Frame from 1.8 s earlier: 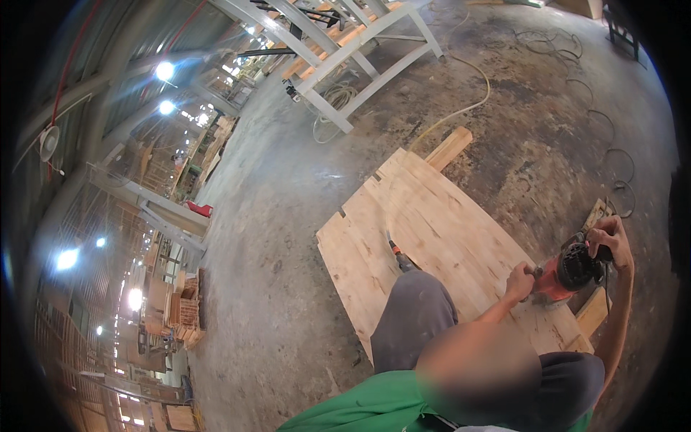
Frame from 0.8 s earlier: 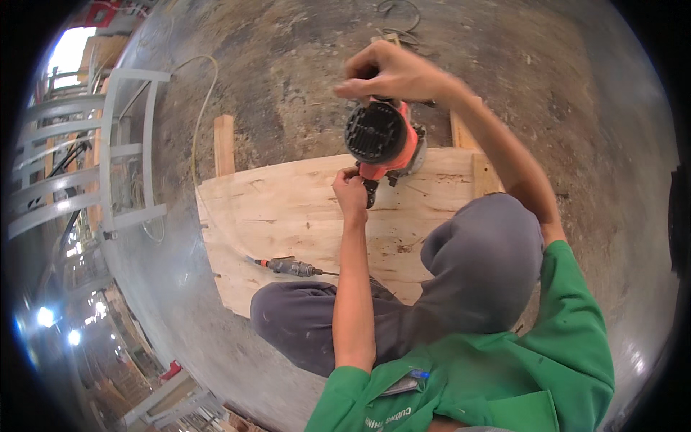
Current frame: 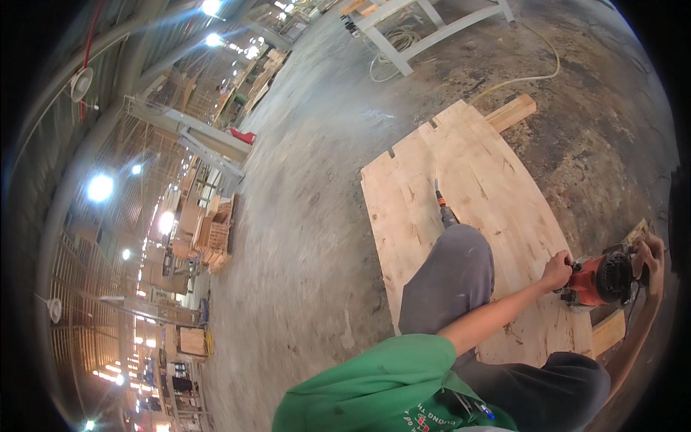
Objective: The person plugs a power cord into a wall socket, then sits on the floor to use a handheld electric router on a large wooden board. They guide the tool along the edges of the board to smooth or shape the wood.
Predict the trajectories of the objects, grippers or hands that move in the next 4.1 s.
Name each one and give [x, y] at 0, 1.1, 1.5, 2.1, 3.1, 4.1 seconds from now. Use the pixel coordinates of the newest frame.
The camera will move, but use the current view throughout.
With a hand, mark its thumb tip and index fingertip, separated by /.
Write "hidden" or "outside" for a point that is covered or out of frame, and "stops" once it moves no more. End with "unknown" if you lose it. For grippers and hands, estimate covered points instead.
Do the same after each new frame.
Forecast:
right hand: [651, 242]/[645, 240] [649, 254]/[649, 248] [665, 244]/[652, 253] [658, 242]/[648, 248] [648, 248]/[643, 258] [662, 251]/[659, 246]

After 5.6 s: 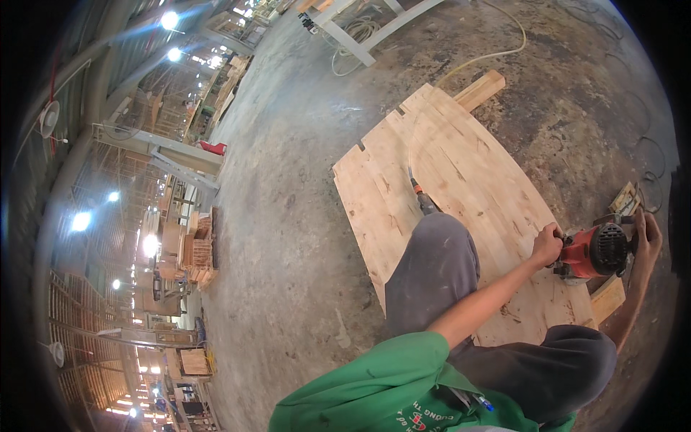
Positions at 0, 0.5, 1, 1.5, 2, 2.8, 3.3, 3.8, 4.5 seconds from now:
right hand: [645, 210]/[638, 218] [653, 213]/[651, 205] [641, 204]/[638, 213] [635, 212]/[628, 215] [635, 222]/[633, 228] [644, 216]/[643, 202] [642, 221]/[639, 208] [643, 216]/[638, 224] [633, 223]/[627, 227]

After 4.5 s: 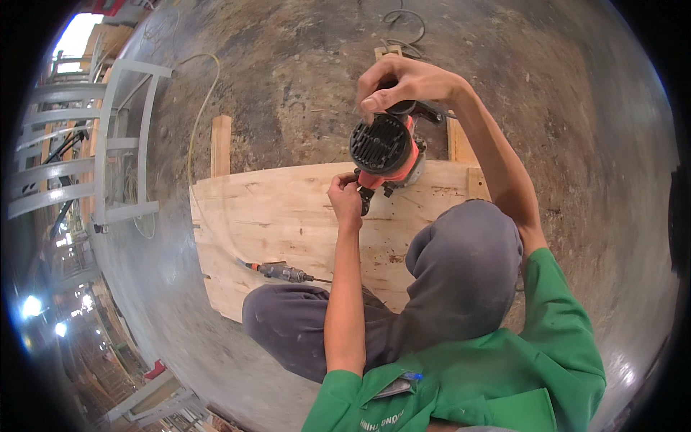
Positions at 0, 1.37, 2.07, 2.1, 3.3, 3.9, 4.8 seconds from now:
orange and black electric router: [385, 150] [391, 144] [397, 147] [399, 136] [395, 143] stops
left hand: [356, 182]/[358, 173] [360, 178]/[360, 171] [363, 173]/[361, 169] [363, 167]/[360, 163] [358, 175]/[361, 162] [352, 179]/[354, 167] [353, 179]/[353, 165]
right hand: [360, 106]/[367, 111] [366, 81]/[376, 91] [430, 86]/[406, 77] [432, 75]/[409, 65] [393, 102]/[386, 81] [381, 97]/[390, 84] [379, 117]/[387, 85]

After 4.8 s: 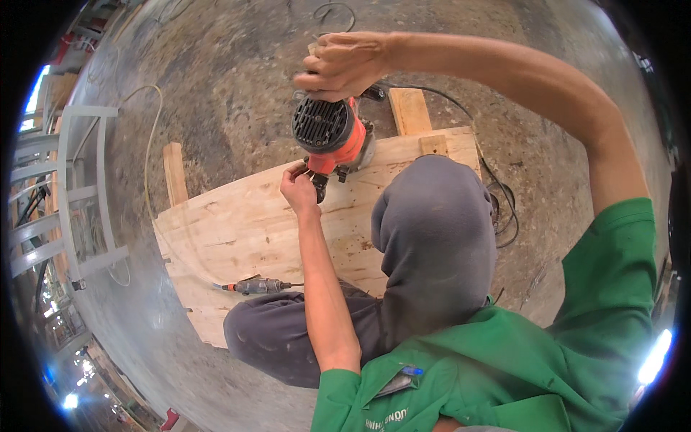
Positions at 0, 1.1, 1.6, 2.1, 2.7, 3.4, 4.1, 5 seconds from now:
orange and black electric router: [330, 132] [342, 112] [336, 133] [336, 129] [336, 128] [335, 130] [336, 128] [341, 128]
left hand: [304, 176]/[301, 163] [308, 153]/[305, 148] [310, 164]/[308, 159] [310, 165]/[307, 159] [308, 165]/[306, 159] [309, 167]/[306, 160] [309, 164]/[306, 158] [310, 160]/[307, 154]
right hand: [312, 103]/[314, 72] [358, 44]/[334, 25] [332, 78]/[321, 52] [332, 76]/[329, 51] [328, 69]/[324, 43] [339, 76]/[326, 62] [325, 76]/[317, 51] [348, 60]/[337, 41]

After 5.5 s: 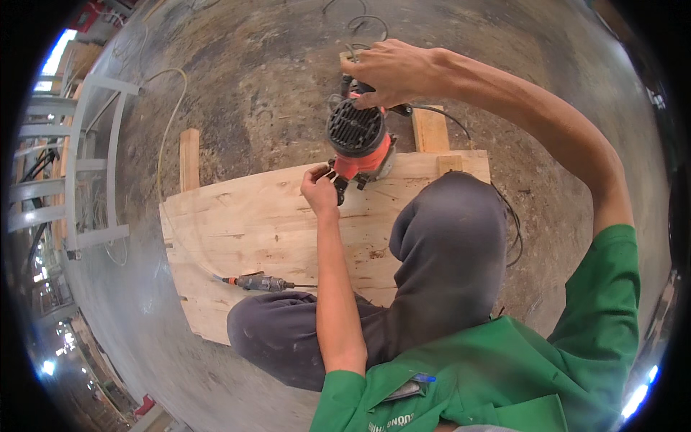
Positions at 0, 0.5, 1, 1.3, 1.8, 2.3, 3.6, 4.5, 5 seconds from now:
orange and black electric router: [360, 136] [349, 142] [350, 143] [362, 136] [362, 152] [373, 123] [356, 144] stops
left hand: [325, 178]/[325, 165] [319, 182]/[318, 169] [323, 178]/[322, 170] [328, 171]/[327, 165] [332, 175]/[328, 171] [333, 156]/[328, 151] outside/[469, 431] [338, 195]/[327, 178] [339, 193]/[333, 177]
right hand: [363, 98]/[362, 71] [360, 107]/[365, 75] [338, 93]/[358, 76] [384, 80]/[369, 55] [367, 92]/[366, 70] unknown

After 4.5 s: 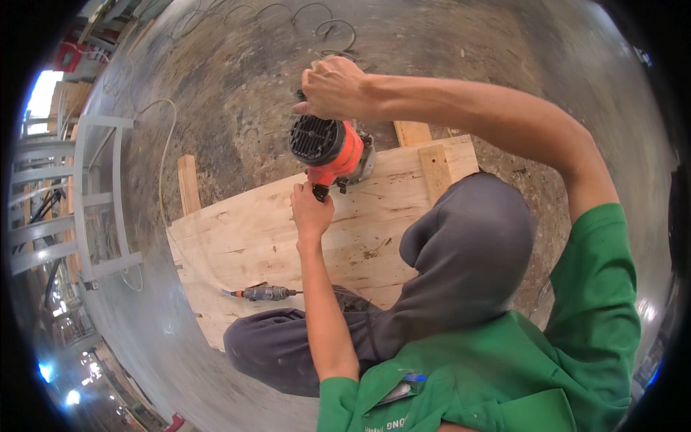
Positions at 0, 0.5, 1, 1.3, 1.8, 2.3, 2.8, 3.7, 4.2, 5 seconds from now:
black router power cord: [514, 196] [514, 196] [514, 196] [514, 196] [514, 196] [514, 196] [514, 196] [514, 196] [514, 196] [495, 170]
right hand: [300, 103]/[316, 83] [312, 102]/[321, 91] [301, 104]/[318, 88] [309, 107]/[305, 92] [307, 101]/[299, 90] [309, 101]/[313, 92] [309, 104]/[307, 92] [410, 92]/[415, 77] [504, 246]/[504, 228] [508, 224]/[504, 217]

